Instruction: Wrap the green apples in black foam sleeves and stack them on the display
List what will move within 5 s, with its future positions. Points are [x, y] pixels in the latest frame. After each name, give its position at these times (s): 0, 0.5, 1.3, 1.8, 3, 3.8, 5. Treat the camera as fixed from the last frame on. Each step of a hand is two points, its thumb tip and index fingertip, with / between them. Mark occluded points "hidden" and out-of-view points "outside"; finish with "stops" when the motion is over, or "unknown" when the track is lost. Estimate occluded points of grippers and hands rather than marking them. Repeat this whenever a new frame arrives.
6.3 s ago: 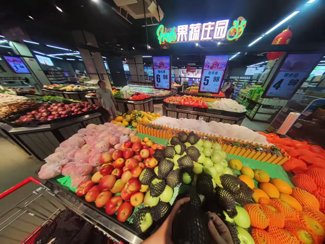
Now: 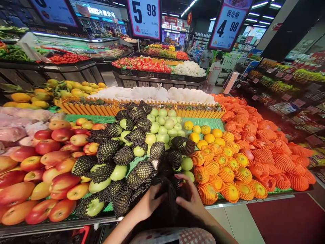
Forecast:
black foam sleeve: [169, 195] [175, 195] [173, 194] [161, 189] [171, 206] [175, 210] [156, 203]
green apple: [187, 163] [187, 163] [187, 163] hidden [173, 180] [172, 188] [162, 199]
left hand: [168, 193]/[170, 193] [175, 201]/[173, 199] [163, 201]/[152, 195] [153, 186]/[148, 190] [173, 195]/[171, 181] [170, 193]/[167, 179] [143, 194]/[166, 196]
right hand: [176, 198]/[176, 181] [176, 195]/[179, 190] [183, 195]/[179, 187] [187, 170]/[185, 158] [179, 174]/[169, 179] [175, 195]/[173, 182] [164, 215]/[166, 196]

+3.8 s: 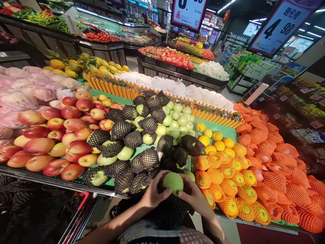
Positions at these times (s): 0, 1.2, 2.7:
black foam sleeve: [174, 207] [156, 193] [142, 198]
green apple: [173, 184] [159, 193] [143, 196]
left hand: [172, 188]/[171, 174] [147, 181]/[166, 190] [130, 189]/[133, 192]
right hand: [177, 192]/[176, 178] [163, 207]/[167, 190] [154, 200]/[143, 188]

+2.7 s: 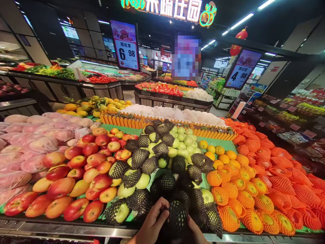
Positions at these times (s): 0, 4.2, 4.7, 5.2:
right hand: [188, 218]/[172, 211] [205, 188]/[212, 184] [203, 202]/[211, 202] [183, 204]/[181, 201]

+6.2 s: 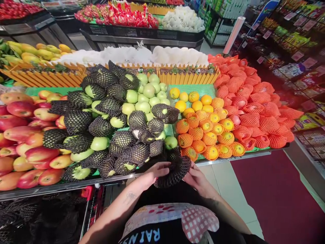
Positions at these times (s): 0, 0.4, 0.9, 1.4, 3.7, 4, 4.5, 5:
green apple: [171, 142] [171, 142] [171, 143] [173, 140] [153, 146] [157, 149] [153, 152] [156, 152]
black foam sleeve: [173, 171] [194, 184] [211, 176] [199, 172] [160, 156] [161, 156] [154, 151] [157, 152]
left hand: [171, 171]/[174, 170] [187, 161]/[186, 162] [165, 150]/[175, 137] [174, 149]/[171, 131] [155, 148]/[160, 144] [155, 152]/[158, 151] unknown
right hand: [190, 168]/[185, 164] [208, 179]/[198, 175] [211, 179]/[206, 165] [196, 167]/[195, 169] [164, 140]/[167, 141] [169, 143]/[174, 146] [172, 151]/[172, 148] [163, 157]/[170, 156]

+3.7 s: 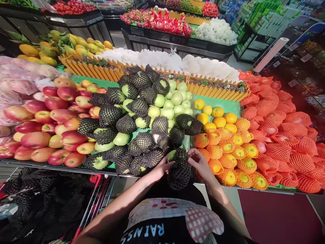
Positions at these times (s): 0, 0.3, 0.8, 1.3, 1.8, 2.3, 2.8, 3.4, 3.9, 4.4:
green apple: [174, 158] [177, 162] [172, 164] [175, 165] [181, 169] [183, 176] [184, 165] [181, 175] [181, 185] [181, 184]
black foam sleeve: [179, 171] [180, 171] [174, 164] [176, 165] [183, 172] [183, 178] [187, 166] [181, 175] [181, 183] [181, 183]
left hand: [175, 161]/[179, 156] [174, 165]/[176, 164] unknown
right hand: [187, 156]/[188, 156] [192, 161]/[194, 163] [194, 170]/[191, 164] [183, 173]/[188, 174] [191, 159]/[186, 157] [181, 157]/[180, 156] [193, 162]/[188, 156] [186, 169]/[184, 160] [183, 165]/[183, 162] [186, 187]/[179, 169]

